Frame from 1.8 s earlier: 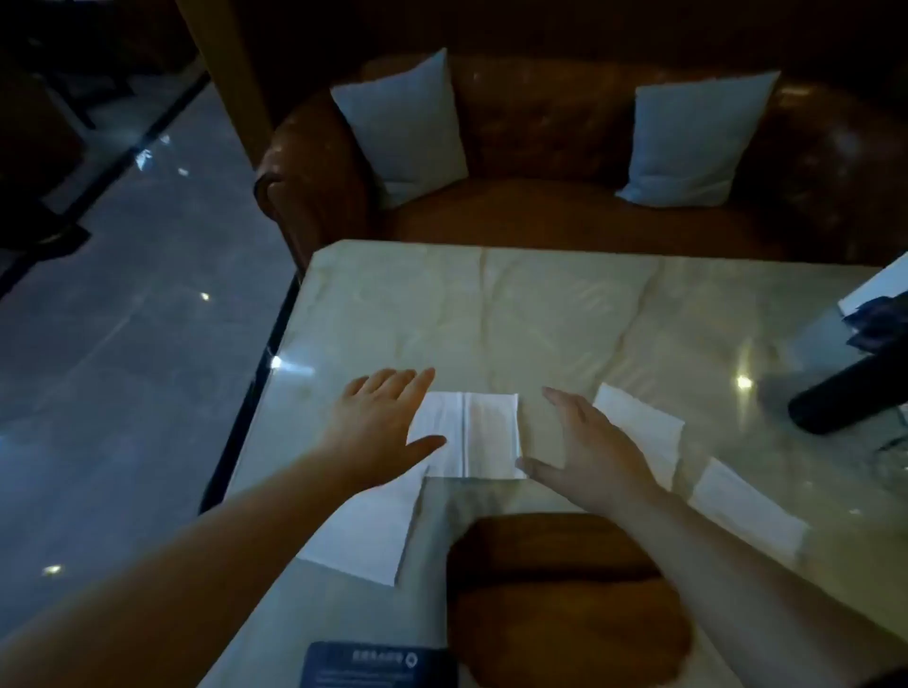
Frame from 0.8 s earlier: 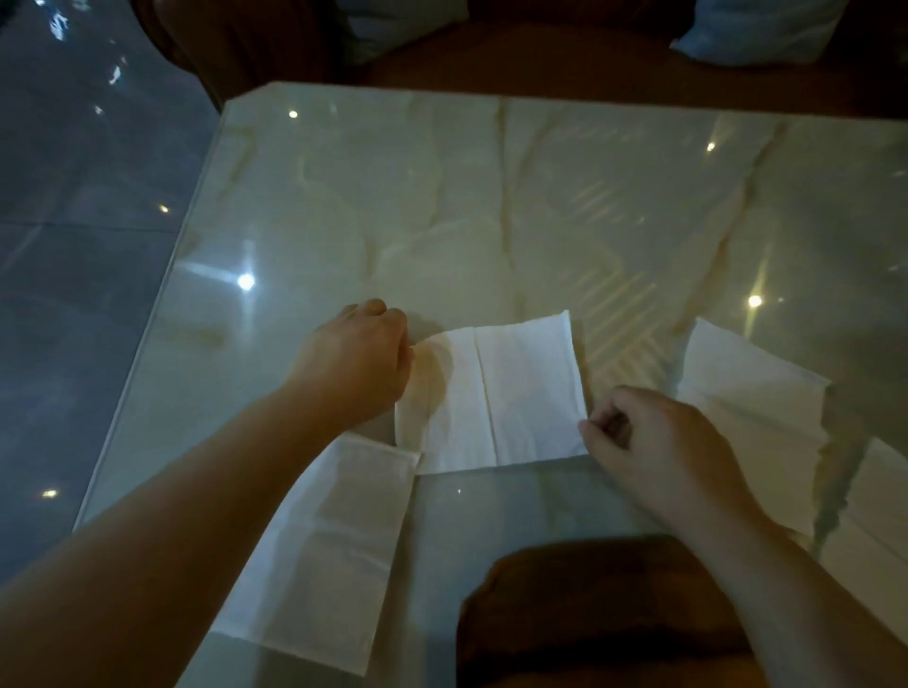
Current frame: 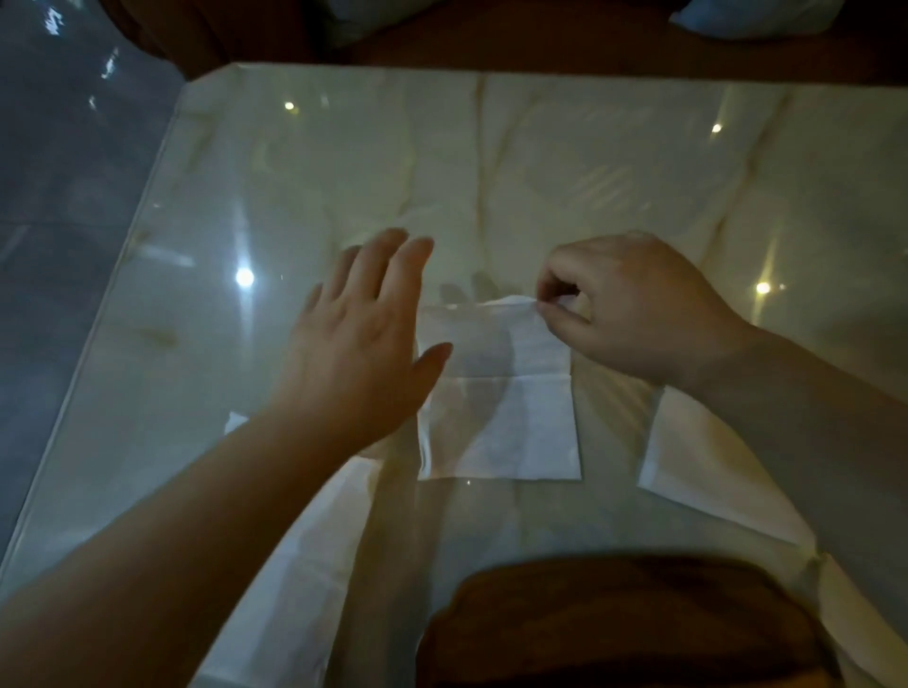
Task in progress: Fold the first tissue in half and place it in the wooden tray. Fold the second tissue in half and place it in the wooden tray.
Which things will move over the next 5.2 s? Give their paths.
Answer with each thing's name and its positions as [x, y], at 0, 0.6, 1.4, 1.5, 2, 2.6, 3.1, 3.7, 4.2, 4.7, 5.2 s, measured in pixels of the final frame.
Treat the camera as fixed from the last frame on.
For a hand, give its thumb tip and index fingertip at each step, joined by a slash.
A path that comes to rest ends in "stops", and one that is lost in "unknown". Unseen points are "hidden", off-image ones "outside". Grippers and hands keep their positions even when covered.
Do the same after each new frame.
white paper tissue: [498, 389] [496, 426] [496, 423] [510, 411] [636, 634] outside outside stops
white paper tissue: [291, 560] [291, 560] [291, 560] [291, 560] [291, 560] [291, 560] [291, 560] [261, 559] [255, 547] [288, 575] [295, 566]
left hand: [448, 352]/[422, 249] [468, 489]/[448, 446] [445, 380]/[444, 372] [448, 387]/[449, 384] [548, 596]/[561, 597] [558, 683]/[552, 660] [314, 549]/[306, 510] [254, 457]/[256, 385] [174, 468]/[187, 441] [231, 678]/[229, 634] [225, 545]/[221, 502]
right hand: [543, 308]/[547, 303] [548, 483]/[555, 471] [555, 375]/[560, 378] [562, 377]/[566, 380] [723, 559]/[725, 554] [703, 657]/[700, 652] [496, 559]/[496, 523] [326, 482]/[369, 455] [294, 461]/[295, 444] [333, 645]/[356, 606] [340, 520]/[352, 505]

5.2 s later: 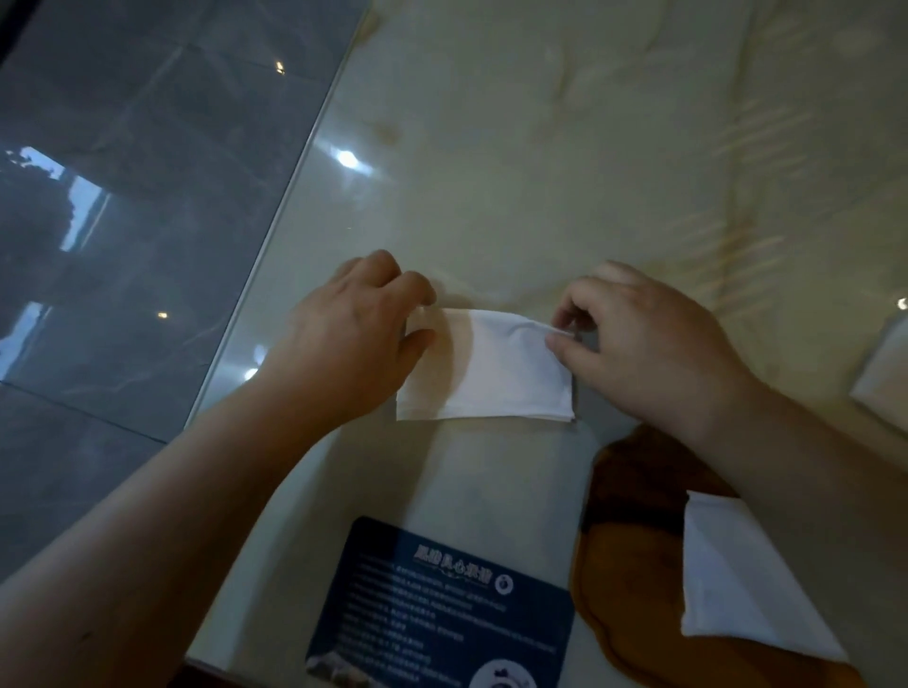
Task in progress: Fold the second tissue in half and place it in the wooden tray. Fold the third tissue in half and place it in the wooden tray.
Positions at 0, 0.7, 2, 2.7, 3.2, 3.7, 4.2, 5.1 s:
white paper tissue: [485, 366] [652, 412] [802, 570] stops
white paper tissue: [887, 372] [887, 372] [887, 372] [887, 372] outside outside [901, 386] [831, 559]
left hand: [432, 327]/[429, 292] [556, 359]/[557, 334] [823, 471]/[810, 432] outside outside outside outside [846, 491]/[851, 476]
right hand: [545, 333]/[554, 326] [725, 362]/[748, 348] outside outside outside outside outside outside

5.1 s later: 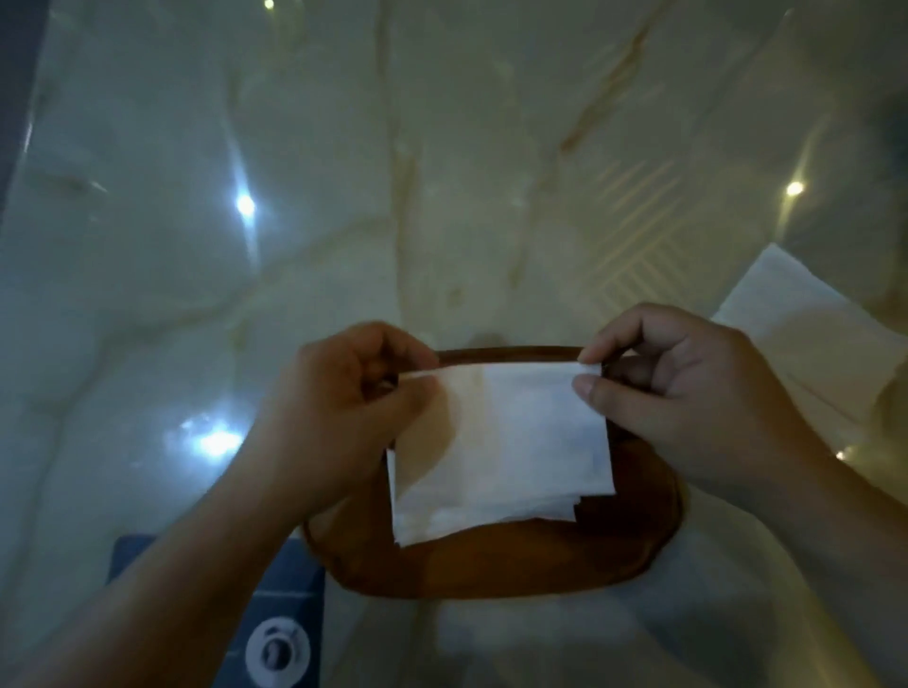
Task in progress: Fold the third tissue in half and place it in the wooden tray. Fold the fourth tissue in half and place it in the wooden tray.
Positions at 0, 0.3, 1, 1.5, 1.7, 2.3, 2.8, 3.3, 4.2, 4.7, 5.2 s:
white paper tissue: [502, 437] [477, 469] [478, 480] [478, 480] [478, 480] [478, 480] [478, 480] [478, 480] [478, 480] hidden hidden
white paper tissue: [816, 345] [816, 345] [816, 345] [816, 345] [816, 345] [884, 373] [821, 395] [792, 394] [529, 433] [473, 471] [476, 470]
left hand: [431, 378]/[434, 365] [406, 428]/[409, 419] [568, 344]/[564, 292] [769, 286]/[776, 235] [812, 276]/[827, 231] [832, 287]/[822, 276] [738, 412]/[718, 390] [752, 319]/[757, 284] [431, 364]/[438, 363] [399, 422]/[399, 423] [411, 438]/[401, 378]
right hand: [568, 382]/[584, 362] [531, 418]/[531, 409] [639, 358]/[656, 266] [850, 358]/[886, 295] [875, 358]/[903, 314] outside [838, 469]/[848, 460] [856, 404]/[868, 398] [603, 395]/[616, 379] [532, 420]/[533, 416] [525, 437]/[530, 375]

